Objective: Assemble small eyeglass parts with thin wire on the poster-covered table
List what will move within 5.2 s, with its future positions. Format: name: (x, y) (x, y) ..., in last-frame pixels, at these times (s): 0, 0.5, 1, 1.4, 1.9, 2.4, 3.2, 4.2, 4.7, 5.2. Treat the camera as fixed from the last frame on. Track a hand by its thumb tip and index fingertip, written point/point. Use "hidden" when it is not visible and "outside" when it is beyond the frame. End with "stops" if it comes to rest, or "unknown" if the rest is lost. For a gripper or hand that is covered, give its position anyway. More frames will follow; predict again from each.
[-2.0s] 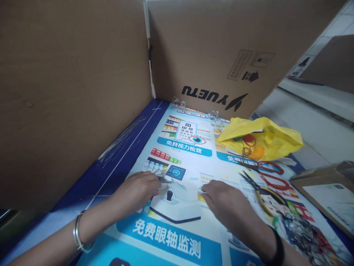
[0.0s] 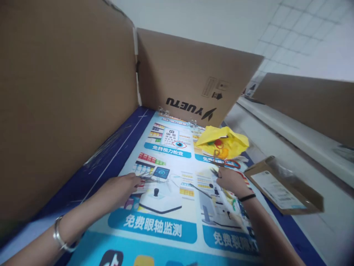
black and yellow needle-nose pliers: (220, 177) (216, 176) (215, 169) (207, 160) (175, 169) (162, 182) (157, 217) (164, 188) (181, 166) (176, 170)
short thin silver wire: hidden hidden hidden hidden hidden hidden (137, 202) (150, 181) (163, 156) (163, 168)
right hand: (222, 177)/(221, 175) (221, 181)/(220, 178) (217, 171)/(215, 168) (205, 160)/(203, 158) (177, 171)/(179, 170) (169, 184)/(166, 183) (156, 215)/(164, 215) (162, 188)/(167, 192) (178, 168)/(180, 168) (178, 171)/(178, 166)

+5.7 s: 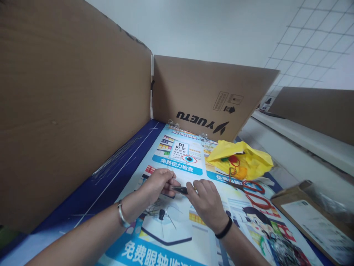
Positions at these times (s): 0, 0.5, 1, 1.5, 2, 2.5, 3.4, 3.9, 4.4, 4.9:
short thin silver wire: (172, 186) (172, 187) (173, 183) (174, 182) (175, 183) (171, 176) (174, 184) stops
left hand: (175, 172)/(175, 177) (174, 172)/(175, 178) (176, 169)/(176, 176) (178, 170)/(178, 178) (179, 172)/(180, 180) (175, 166)/(174, 172) (182, 179)/(181, 175) (183, 180)/(183, 176) stops
right hand: (190, 190)/(187, 185) (188, 192)/(187, 187) (185, 193)/(188, 191) (183, 195)/(189, 195) (184, 195)/(189, 197) (187, 188)/(190, 186) (189, 194)/(182, 187) (187, 193)/(182, 189) (187, 194)/(183, 191) (187, 194)/(183, 191)

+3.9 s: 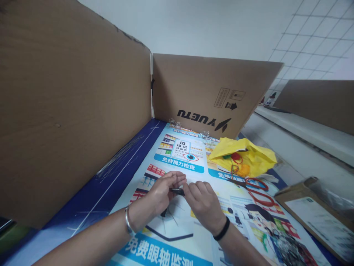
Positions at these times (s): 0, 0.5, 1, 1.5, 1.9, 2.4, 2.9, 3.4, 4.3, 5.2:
black and yellow needle-nose pliers: (181, 192) (181, 192) (181, 192) (183, 193) (183, 192) (184, 192) (186, 191) (191, 182) stops
short thin silver wire: (176, 183) (176, 183) (177, 182) (180, 182) (179, 185) (181, 186) (176, 173) (184, 177) (180, 178) (168, 174)
left hand: (183, 178)/(183, 174) (182, 180)/(184, 176) (182, 180)/(184, 176) (184, 178)/(186, 175) (181, 175)/(187, 175) (184, 181)/(192, 182) (177, 170)/(182, 170) (186, 174)/(190, 173) (182, 177)/(181, 177) (168, 176)/(166, 178)
right hand: (188, 191)/(183, 186) (187, 191)/(184, 188) (188, 191)/(184, 189) (187, 192)/(185, 190) (184, 194)/(186, 194) (183, 195)/(186, 195) (185, 192)/(189, 194) (184, 183)/(185, 187) stops

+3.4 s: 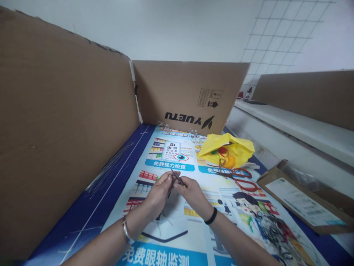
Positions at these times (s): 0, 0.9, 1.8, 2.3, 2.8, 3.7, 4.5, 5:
black and yellow needle-nose pliers: (181, 182) (182, 181) (181, 182) (182, 183) (178, 191) (180, 191) (188, 199) (187, 181)
short thin silver wire: (173, 178) (170, 180) (160, 177) hidden hidden hidden hidden hidden
short thin silver wire: hidden hidden hidden hidden hidden hidden (172, 197) (173, 188)
left hand: (174, 176)/(179, 174) (171, 179)/(171, 179) (160, 179)/(158, 182) (162, 201)/(163, 202) (163, 202)/(164, 204) (166, 200)/(165, 202) (164, 195)/(164, 201) (167, 189)/(167, 192)
right hand: (175, 184)/(176, 188) (176, 183)/(177, 188) (176, 185)/(176, 189) (176, 185)/(176, 189) (176, 196)/(177, 201) (179, 196)/(180, 201) (188, 201)/(198, 209) (181, 188)/(182, 189)

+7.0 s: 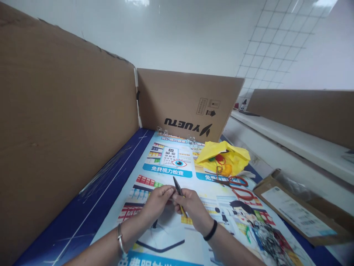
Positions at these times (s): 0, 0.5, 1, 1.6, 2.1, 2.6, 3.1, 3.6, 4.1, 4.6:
black and yellow needle-nose pliers: (180, 192) (179, 192) (183, 188) (177, 194) (177, 195) (178, 195) (178, 195) (179, 194) (174, 196) (171, 199)
short thin silver wire: (173, 193) (168, 188) (162, 183) (163, 191) (163, 192) (164, 190) (165, 188) (167, 186) (165, 188) (166, 191)
left hand: (174, 190)/(177, 195) (177, 190)/(179, 199) (163, 174)/(164, 179) (167, 179)/(167, 183) (167, 181)/(168, 184) (167, 177)/(168, 184) (167, 176)/(168, 182) (166, 177)/(169, 182) (166, 178)/(168, 179) (168, 182)/(170, 179)
right hand: (172, 194)/(177, 199) (171, 195)/(175, 200) (183, 188)/(181, 185) (183, 192)/(177, 187) (183, 193)/(178, 188) (181, 193)/(180, 191) (179, 197)/(181, 196) (178, 196)/(181, 196) (180, 193)/(176, 188) (178, 196)/(173, 191)

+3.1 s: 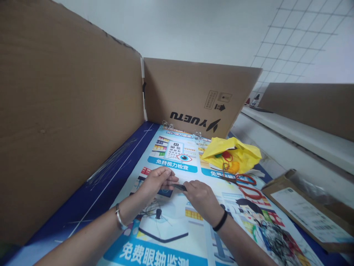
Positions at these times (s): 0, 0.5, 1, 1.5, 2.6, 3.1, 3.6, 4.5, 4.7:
black and yellow needle-nose pliers: (183, 188) (184, 188) (179, 189) (176, 192) stops
short thin silver wire: (170, 181) (172, 179) (170, 181) (171, 184) (173, 184) (176, 185) (176, 186) (160, 170) hidden
left hand: (172, 169)/(174, 175) (172, 170)/(174, 176) (171, 171)/(173, 172) (174, 175)/(176, 173) (175, 175)/(178, 175) (176, 178)/(183, 177) (177, 182)/(184, 180) (162, 168)/(160, 173) (160, 174)/(160, 177)
right hand: (183, 191)/(185, 190) (182, 189)/(185, 190) (186, 187)/(181, 182) (183, 190)/(178, 185) (182, 191)/(181, 193) (180, 194)/(181, 196) (175, 199)/(178, 199) (175, 195)/(176, 193) (176, 195)/(176, 194)

